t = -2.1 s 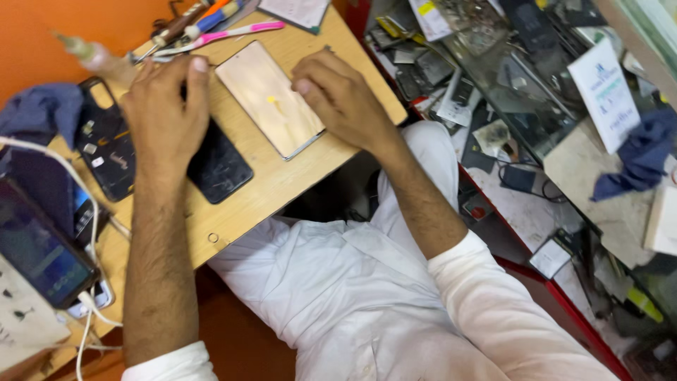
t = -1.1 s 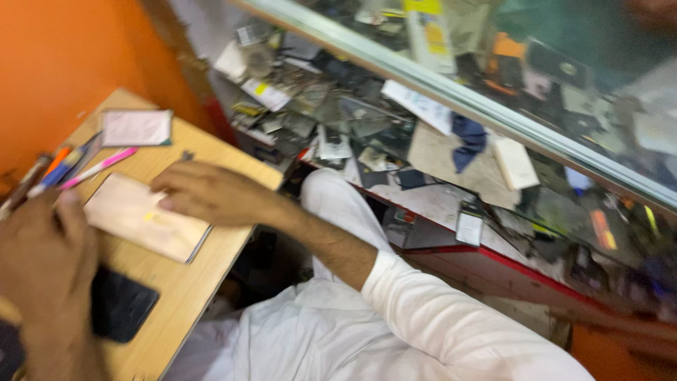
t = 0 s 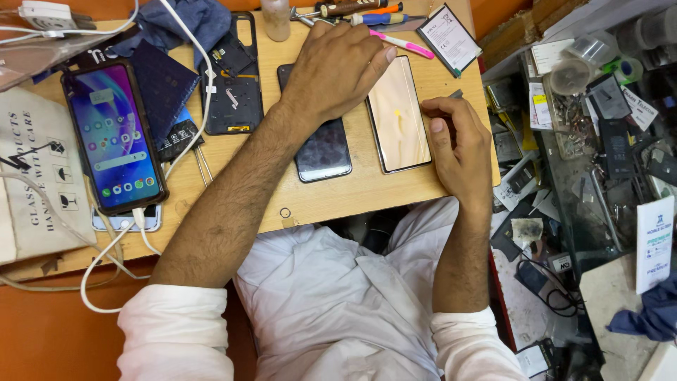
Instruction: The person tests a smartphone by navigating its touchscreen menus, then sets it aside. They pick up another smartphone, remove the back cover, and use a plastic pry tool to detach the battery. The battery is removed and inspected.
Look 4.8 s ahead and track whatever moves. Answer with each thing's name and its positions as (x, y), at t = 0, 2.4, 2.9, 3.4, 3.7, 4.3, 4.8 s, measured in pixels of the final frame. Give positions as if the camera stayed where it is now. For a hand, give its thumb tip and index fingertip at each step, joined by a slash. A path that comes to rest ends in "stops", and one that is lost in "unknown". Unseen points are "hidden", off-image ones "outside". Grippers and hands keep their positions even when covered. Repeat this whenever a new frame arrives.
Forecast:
right hand: (435, 115)/(431, 103) (470, 327)/(466, 328) (508, 229)/(501, 221) (415, 93)/(402, 72) (435, 79)/(417, 76) (424, 85)/(406, 71) (432, 85)/(409, 81)

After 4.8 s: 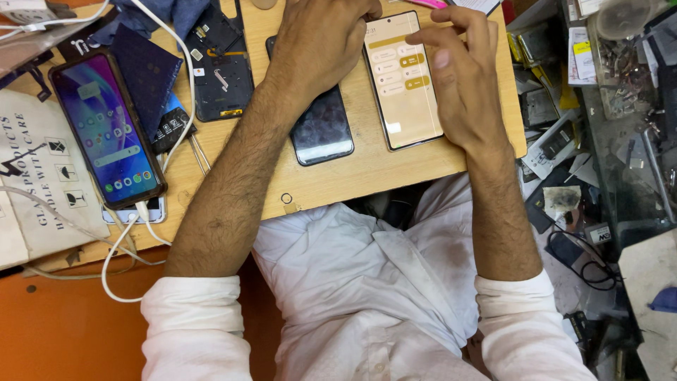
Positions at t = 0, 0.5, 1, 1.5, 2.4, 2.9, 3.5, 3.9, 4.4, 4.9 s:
right hand: (442, 51)/(415, 46) (481, 42)/(430, 47) (464, 100)/(441, 116) (476, 88)/(441, 107) (453, 82)/(423, 93) (441, 87)/(418, 93) (446, 75)/(415, 70) (440, 79)/(415, 63) (451, 77)/(420, 59) (439, 83)/(413, 62)

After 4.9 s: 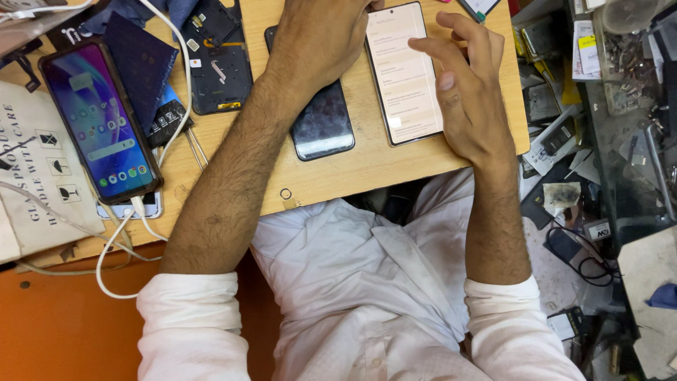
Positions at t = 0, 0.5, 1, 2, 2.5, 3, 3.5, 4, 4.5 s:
smartphone with loose cream-lit screen: (404, 73) (404, 73) (404, 73) (404, 73) (404, 73) (404, 73) (404, 73) (404, 80) (399, 93)
left hand: (365, 3)/(372, 4) (365, 11)/(369, 6) (370, 12)/(365, 6) (362, 12)/(351, 22) (362, 11)/(351, 21) (360, 16)/(367, 11) (362, 18)/(369, 14) (361, 19)/(362, 17) (378, 39)/(397, 12)
right hand: (443, 75)/(416, 53) (454, 80)/(418, 67) (449, 83)/(421, 80) (447, 90)/(416, 84) (446, 88)/(413, 75) (460, 81)/(419, 65) (446, 73)/(416, 57) (462, 74)/(426, 66) (480, 107)/(442, 98)

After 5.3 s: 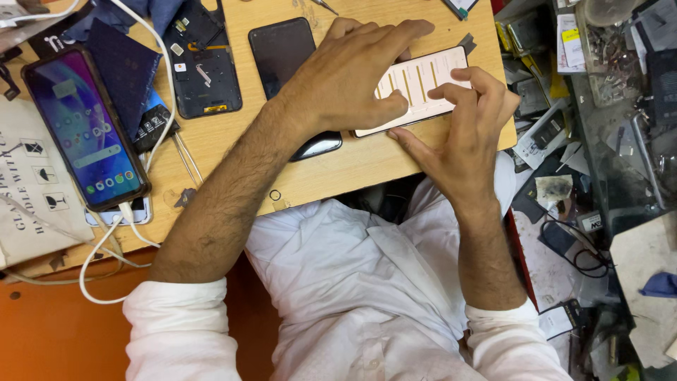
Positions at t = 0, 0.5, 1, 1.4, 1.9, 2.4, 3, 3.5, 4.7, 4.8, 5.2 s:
smartphone with loose cream-lit screen: (407, 91) (416, 87) (417, 84) (418, 83) (423, 82) (422, 83) (422, 84) (420, 84) (427, 85) (431, 83) (433, 80)
left hand: (398, 104)/(423, 26) (399, 127)/(418, 91) (391, 133)/(413, 101) (394, 130)/(409, 87) (394, 133)/(427, 75) (384, 126)/(428, 43) (388, 125)/(428, 43) (389, 125)/(424, 45) (405, 116)/(423, 27) (406, 112)/(420, 24) (411, 98)/(422, 13)
right hand: (393, 131)/(438, 93) (470, 99)/(482, 83) (468, 97)/(479, 88) (470, 97)/(480, 88) (485, 93)/(488, 84) (491, 98)/(481, 86) (500, 92)/(486, 83) (511, 99)/(483, 87) (532, 80)/(510, 68) (517, 81)/(512, 71) (470, 102)/(487, 81)

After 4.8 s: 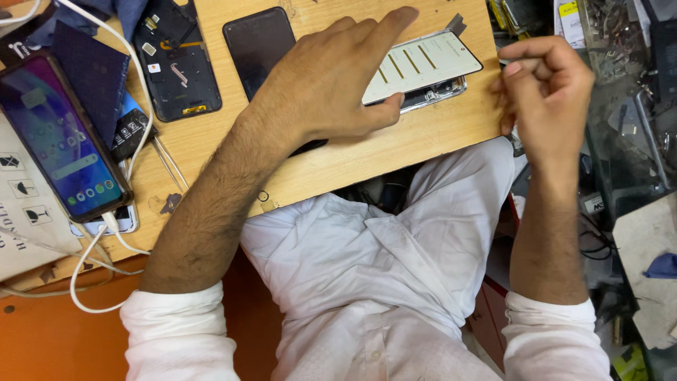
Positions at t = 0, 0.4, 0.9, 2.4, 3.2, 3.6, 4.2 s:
left hand: (391, 103)/(401, 8) (395, 89)/outside (391, 109)/(412, 35) (386, 112)/(402, 70) (385, 112)/(394, 62) (387, 113)/(412, 68) (391, 112)/(412, 32)
right hand: (509, 64)/(503, 54) (459, 89)/(476, 66) (435, 101)/(461, 69) stops

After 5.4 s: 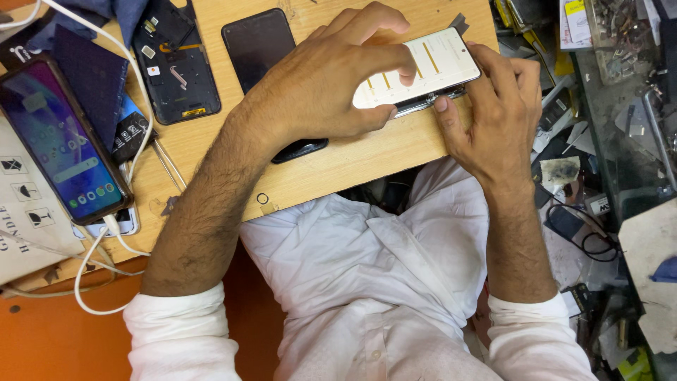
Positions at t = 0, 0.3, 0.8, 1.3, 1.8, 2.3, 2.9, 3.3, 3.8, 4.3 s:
left hand: (386, 114)/(402, 75) (383, 114)/(394, 67) (384, 113)/(413, 39) (387, 109)/(411, 31) (388, 110)/(410, 35) (388, 107)/(403, 32) (388, 117)/(403, 77) (392, 116)/(401, 81) (391, 115)/(404, 66) (388, 118)/(421, 41)
right hand: (440, 102)/(460, 73) (441, 101)/(461, 75) (440, 100)/(462, 78) (440, 101)/(461, 79) (439, 101)/(460, 80) (424, 130)/(440, 100) (337, 172)/(356, 126) stops

